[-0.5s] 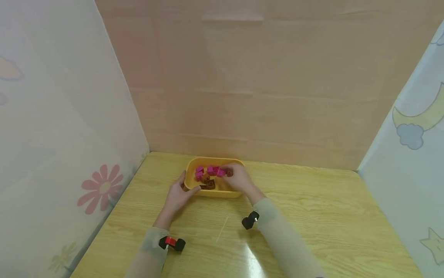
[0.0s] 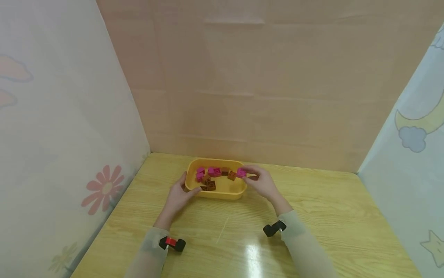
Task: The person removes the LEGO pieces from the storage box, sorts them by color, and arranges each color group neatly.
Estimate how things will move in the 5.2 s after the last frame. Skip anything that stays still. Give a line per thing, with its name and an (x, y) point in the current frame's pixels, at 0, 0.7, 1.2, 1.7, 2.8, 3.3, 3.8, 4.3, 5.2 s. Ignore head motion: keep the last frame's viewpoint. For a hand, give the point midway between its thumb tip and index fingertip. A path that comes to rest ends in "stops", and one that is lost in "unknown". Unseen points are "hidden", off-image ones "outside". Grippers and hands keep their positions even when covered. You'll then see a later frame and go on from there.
pink LEGO brick: (241, 173) (264, 183) stops
right hand: (245, 174) (269, 184) (267, 186) (267, 186) (268, 185) (269, 182) (257, 172) (226, 172) (221, 173)

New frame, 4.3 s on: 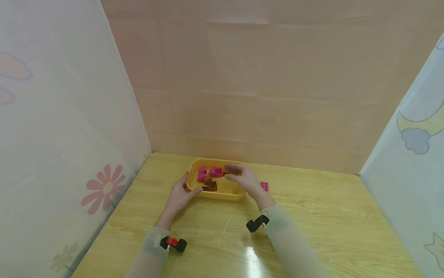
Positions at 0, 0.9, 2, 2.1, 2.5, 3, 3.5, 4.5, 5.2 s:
pink LEGO brick: (219, 172) (219, 172) (219, 173) (219, 172) (219, 174) (218, 175) (219, 175) (225, 169) (239, 167)
right hand: (228, 172) (222, 173) (223, 173) (223, 173) (222, 174) (222, 176) (221, 177) (227, 171) (241, 170)

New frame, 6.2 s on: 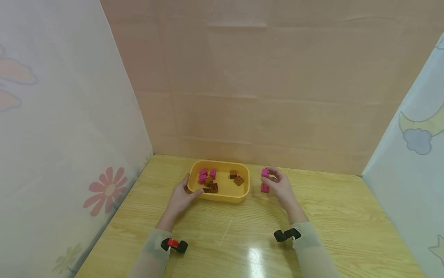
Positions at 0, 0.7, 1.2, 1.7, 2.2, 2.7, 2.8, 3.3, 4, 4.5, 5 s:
pink LEGO brick: (266, 172) (279, 184) (277, 187) stops
right hand: (268, 175) (282, 186) (278, 190) (278, 191) (278, 192) (278, 191) (277, 191) (278, 190) (280, 188) (278, 179) (257, 172)

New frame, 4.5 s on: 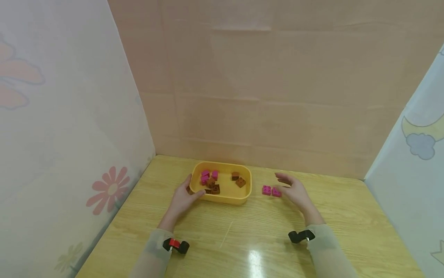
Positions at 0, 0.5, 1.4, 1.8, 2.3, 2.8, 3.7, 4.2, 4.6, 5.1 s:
pink LEGO brick: (215, 175) (215, 175) (215, 175) (215, 175) (215, 175) (215, 175) (215, 175) (216, 174) (219, 169) (229, 166)
right hand: (280, 182) (259, 173) (226, 173) (220, 173) (218, 174) (217, 175) (217, 176) (218, 173) (221, 170) (232, 167)

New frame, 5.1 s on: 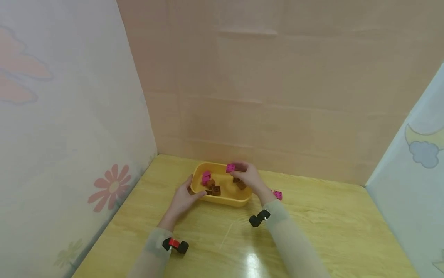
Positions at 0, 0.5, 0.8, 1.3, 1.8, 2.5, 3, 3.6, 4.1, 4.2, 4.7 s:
pink LEGO brick: (231, 168) (246, 168) (258, 171) (279, 178) (289, 190) (289, 196) stops
right hand: (233, 169) (250, 170) (263, 172) (285, 179) (295, 192) (294, 198) stops

